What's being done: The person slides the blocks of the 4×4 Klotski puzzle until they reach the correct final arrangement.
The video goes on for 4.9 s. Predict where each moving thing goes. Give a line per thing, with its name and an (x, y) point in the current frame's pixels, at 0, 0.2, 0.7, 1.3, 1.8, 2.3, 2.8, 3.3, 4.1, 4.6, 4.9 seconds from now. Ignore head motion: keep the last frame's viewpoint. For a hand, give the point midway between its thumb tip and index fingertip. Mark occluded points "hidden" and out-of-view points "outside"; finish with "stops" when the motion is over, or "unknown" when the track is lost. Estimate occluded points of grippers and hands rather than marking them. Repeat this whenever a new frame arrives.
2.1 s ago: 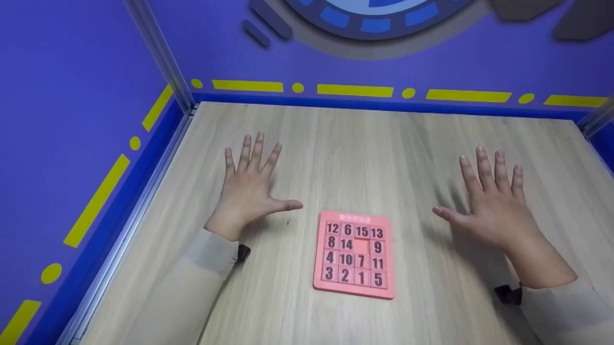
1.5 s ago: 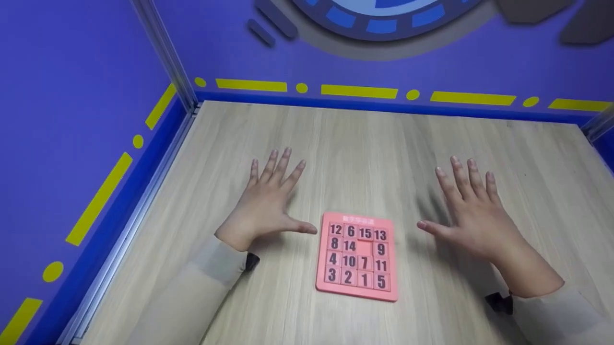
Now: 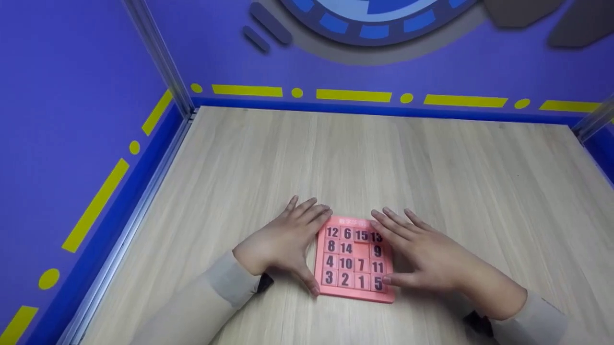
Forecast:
pink sliding number puzzle: (355, 258) (355, 258) (356, 254) (358, 247) (358, 246) (358, 244) (358, 237) (360, 230) (360, 224) stops
right hand: (380, 252) (378, 255) (363, 267) (362, 265) (370, 265) (376, 263) (369, 241) (362, 229) (360, 233) (360, 240) (367, 228)

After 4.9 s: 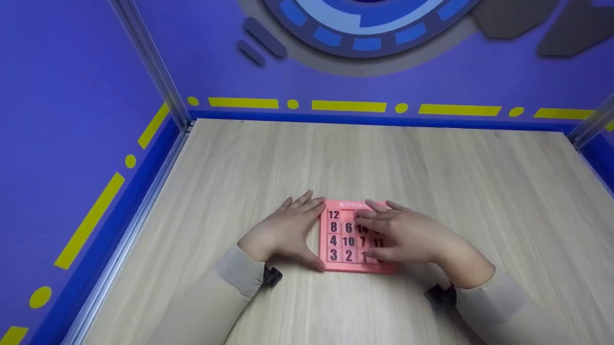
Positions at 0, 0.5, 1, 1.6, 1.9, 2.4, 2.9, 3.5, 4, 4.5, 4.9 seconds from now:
right hand: (363, 240) (367, 235) (362, 237) (356, 238) (353, 238) (369, 239) (371, 255) (372, 246) (370, 238) (375, 255) (373, 266)

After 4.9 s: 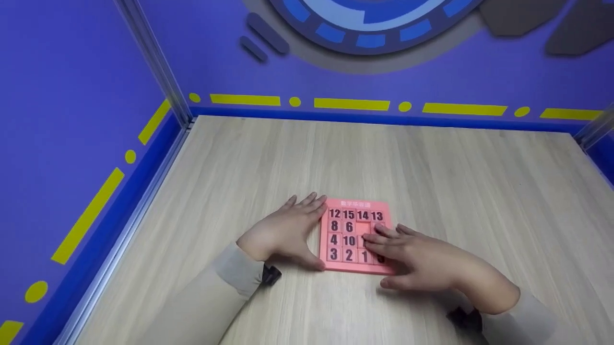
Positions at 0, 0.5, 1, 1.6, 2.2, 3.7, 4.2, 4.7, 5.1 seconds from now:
right hand: (374, 266) (374, 262) (374, 254) (375, 251) (389, 265) (373, 265) (378, 266) (387, 278) (388, 281)

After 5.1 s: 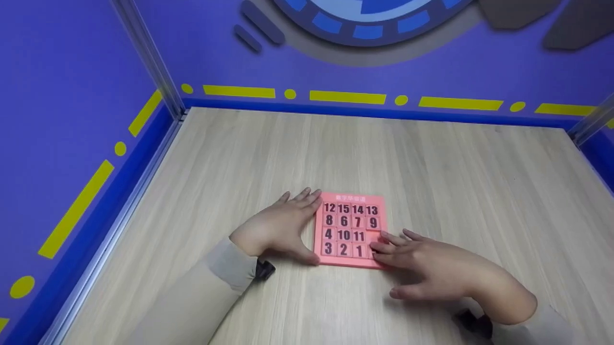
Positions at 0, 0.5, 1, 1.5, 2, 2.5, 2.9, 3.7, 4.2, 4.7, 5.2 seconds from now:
right hand: (383, 276) (381, 273) (381, 260) (378, 262) (372, 275) (378, 273) (384, 273) (356, 273) (359, 275) (369, 276) (351, 271)

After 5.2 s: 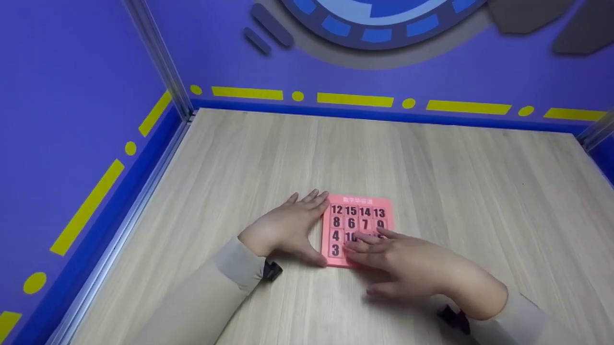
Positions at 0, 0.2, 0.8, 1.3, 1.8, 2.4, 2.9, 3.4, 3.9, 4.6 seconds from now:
right hand: (358, 274) (346, 275) (350, 276) (361, 277) (356, 261) (349, 258) (349, 264) (350, 267) (348, 240) (348, 249)

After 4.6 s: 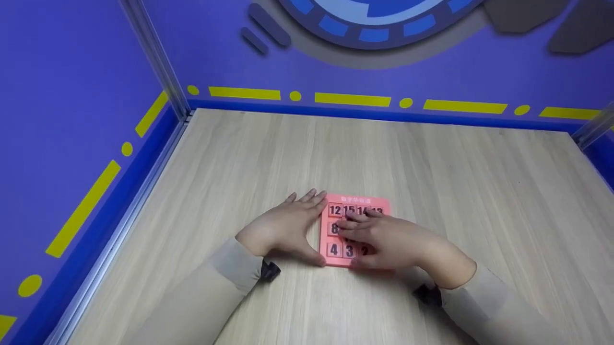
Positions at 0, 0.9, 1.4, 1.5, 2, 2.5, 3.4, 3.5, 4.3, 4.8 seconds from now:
right hand: (348, 248) (349, 227) (346, 224) (346, 225) (348, 234) (355, 224) (357, 225) (356, 226) (352, 224) (374, 226)

